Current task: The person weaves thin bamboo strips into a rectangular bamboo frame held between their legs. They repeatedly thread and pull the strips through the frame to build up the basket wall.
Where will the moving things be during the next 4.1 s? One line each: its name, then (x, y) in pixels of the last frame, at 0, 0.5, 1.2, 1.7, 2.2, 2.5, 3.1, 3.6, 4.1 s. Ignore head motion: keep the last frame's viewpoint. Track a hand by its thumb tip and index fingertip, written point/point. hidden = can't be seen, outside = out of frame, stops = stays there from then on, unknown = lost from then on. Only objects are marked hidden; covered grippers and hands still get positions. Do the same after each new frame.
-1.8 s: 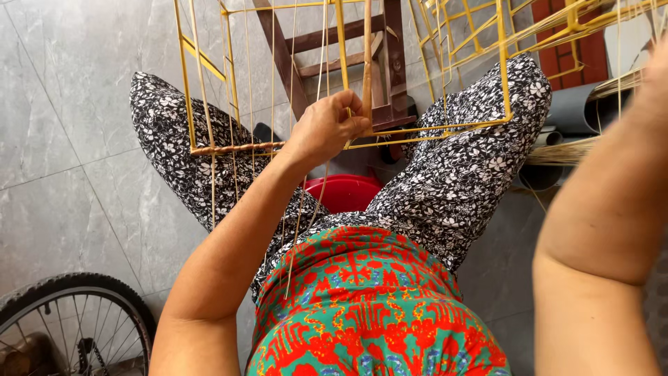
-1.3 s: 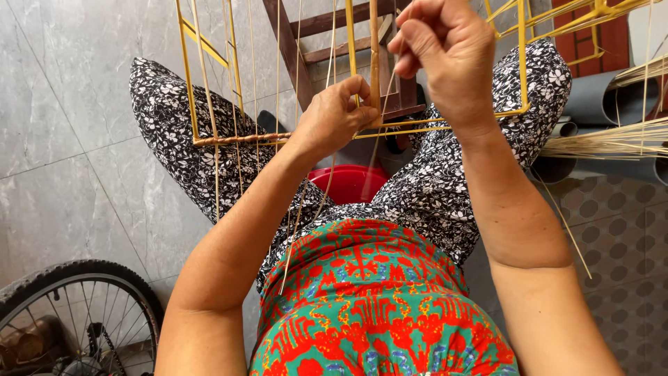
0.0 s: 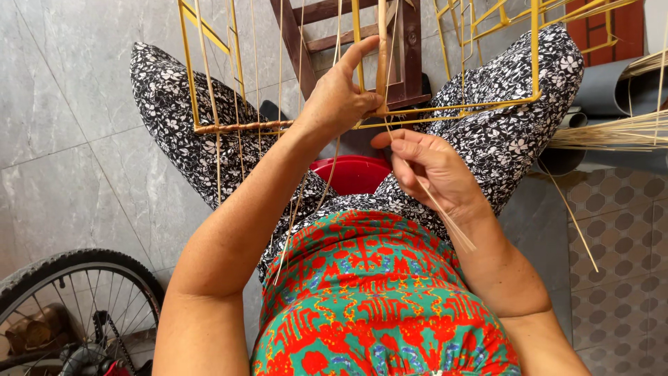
yellow rectangular wire basket frame: (358, 44) (358, 39) (363, 42) (363, 38) (365, 44) (369, 42) (361, 30) (356, 20) (359, 20)
flat tan fiber strip: (383, 61) (374, 49) (433, 163) (412, 52) (422, 130) (441, 84) (424, 60) (414, 56) (414, 58)
thin bamboo stick: (392, 50) (407, 42) (386, 44) hidden hidden hidden hidden hidden hidden
left hand: (379, 100)/(376, 37) (381, 96)/(392, 83) (392, 105)/(388, 111) (402, 103)/(382, 106) (401, 101)/(385, 104) (393, 88)/(387, 86) (404, 116)/(401, 122) (399, 114)/(394, 124) (399, 114)/(395, 118)
right hand: (398, 143)/(381, 147) (390, 149)/(370, 146) (419, 139)/(413, 151) (428, 122)/(414, 121) (432, 130)/(425, 141) (459, 86)/(436, 86) (457, 77)/(435, 73) outside outside

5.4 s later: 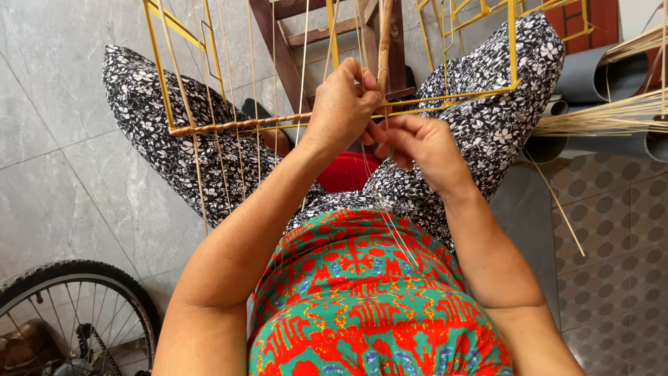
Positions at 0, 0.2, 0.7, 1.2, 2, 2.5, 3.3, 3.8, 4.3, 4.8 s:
yellow rectangular wire basket frame: (333, 40) (332, 40) (329, 40) (328, 37) (324, 41) (323, 42) (323, 39) (321, 42) (319, 41) (319, 37)
flat tan fiber strip: (384, 47) (379, 52) (376, 52) (375, 45) (364, 38) (365, 58) (395, 124) (390, 64) (400, 127) (399, 81)
thin bamboo stick: (361, 42) (367, 47) (366, 45) (365, 37) (366, 40) (366, 41) (350, 35) (349, 35) (355, 37) (346, 27)
left hand: (378, 90)/(368, 87) (376, 88)/(368, 82) (371, 90)/(371, 78) (371, 88)/(364, 83) (365, 94)/(364, 93) (366, 98)/(377, 90) (374, 98)/(375, 104) (380, 98)/(371, 113) (348, 97)/(338, 78) (383, 111)/(377, 105)
right hand: (388, 126)/(379, 129) (392, 129)/(389, 137) (399, 126)/(388, 115) (390, 86)/(383, 72) (379, 91)/(365, 86) (383, 104)/(381, 93) (409, 128)/(405, 146) (393, 119)/(394, 93) (414, 129)/(409, 141) (423, 80)/(403, 78)

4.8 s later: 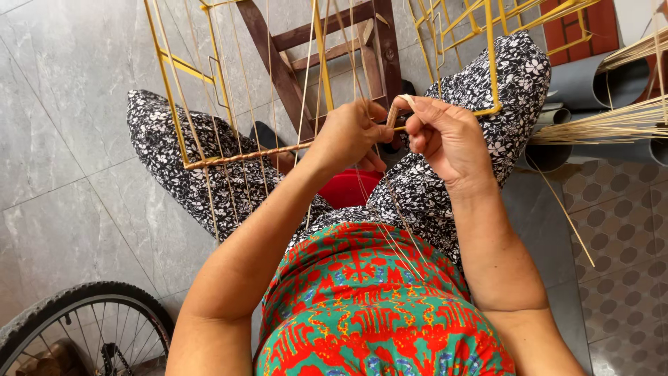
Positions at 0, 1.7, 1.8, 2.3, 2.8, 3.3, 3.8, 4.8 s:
flat tan fiber strip: (401, 100) (392, 83) (390, 81) (386, 83) (378, 82) (377, 80) (370, 82) (378, 105)
thin bamboo stick: hidden (468, 53) (440, 68) (393, 58) (378, 65) (375, 65) (362, 59) (382, 58)
left hand: (387, 129)/(382, 123) (380, 114)/(379, 118) (379, 113)/(379, 116) (382, 113)/(379, 112) (376, 110)/(375, 111) (373, 112)/(373, 111) (375, 106)/(369, 98) (381, 111)/(387, 114)
right hand: (423, 98)/(405, 98) outside outside (425, 89)/(417, 100) (397, 154)/(396, 161) (391, 179)/(392, 188) (394, 121)/(381, 107) (379, 118)/(377, 100)

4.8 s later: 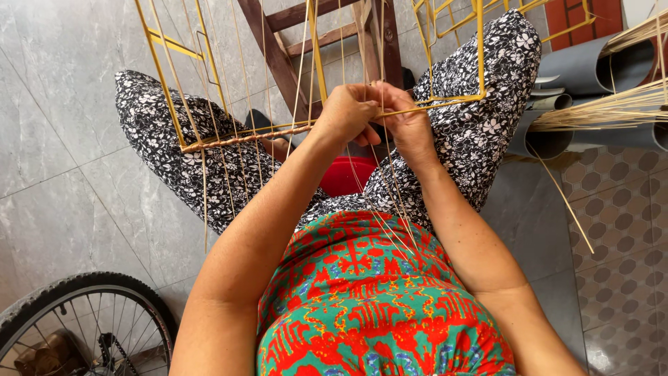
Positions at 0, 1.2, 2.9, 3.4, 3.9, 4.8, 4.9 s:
yellow rectangular wire basket frame: (316, 50) (316, 49) (300, 4) (304, 2) (309, 38) (314, 54) (314, 57)
flat tan fiber strip: (378, 96) (402, 117) (396, 89) (396, 86) stops
thin bamboo stick: (382, 47) (362, 43) hidden hidden hidden hidden hidden
right hand: (378, 109)/(377, 91) (410, 117)/(406, 123) unknown

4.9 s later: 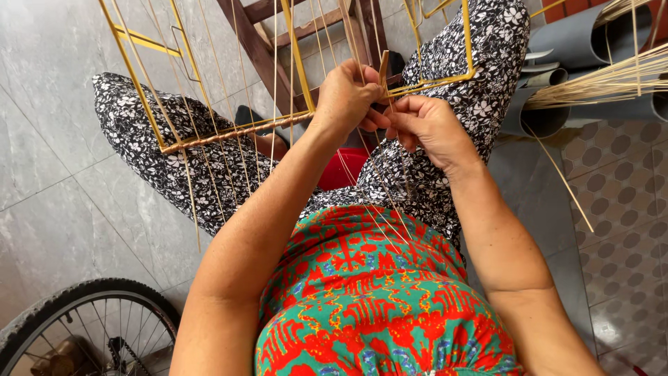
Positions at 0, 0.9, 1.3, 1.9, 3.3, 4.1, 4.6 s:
yellow rectangular wire basket frame: (295, 46) (288, 44) (286, 40) (281, 34) outside outside outside
flat tan fiber strip: (384, 69) (374, 74) (374, 87) (384, 93) (375, 74) (384, 88) (390, 87)
left hand: (377, 84)/(372, 80) (370, 84)/(363, 77) (373, 85)/(383, 86) (382, 95)/(377, 79) (365, 88)/(353, 56) (388, 84)/(387, 92) (393, 88)/(392, 96)
right hand: (388, 115)/(384, 117) (396, 139)/(386, 137) (378, 82)/(369, 70) (395, 82)/(390, 102) (378, 71)/(385, 78) (393, 72)/(398, 77) (399, 82)/(401, 79)

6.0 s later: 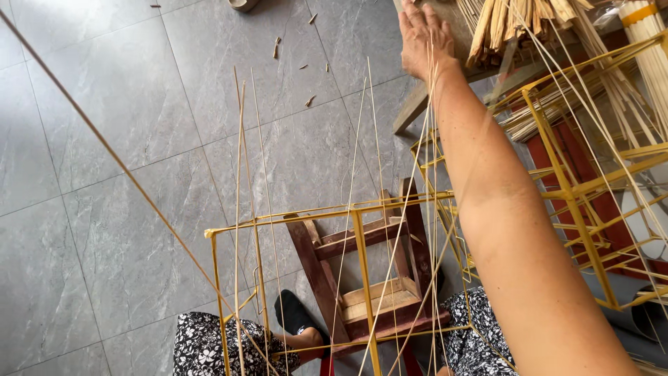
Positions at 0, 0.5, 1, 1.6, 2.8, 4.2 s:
yellow rectangular wire basket frame: hidden hidden (362, 271) (357, 251) (362, 271) (366, 280)

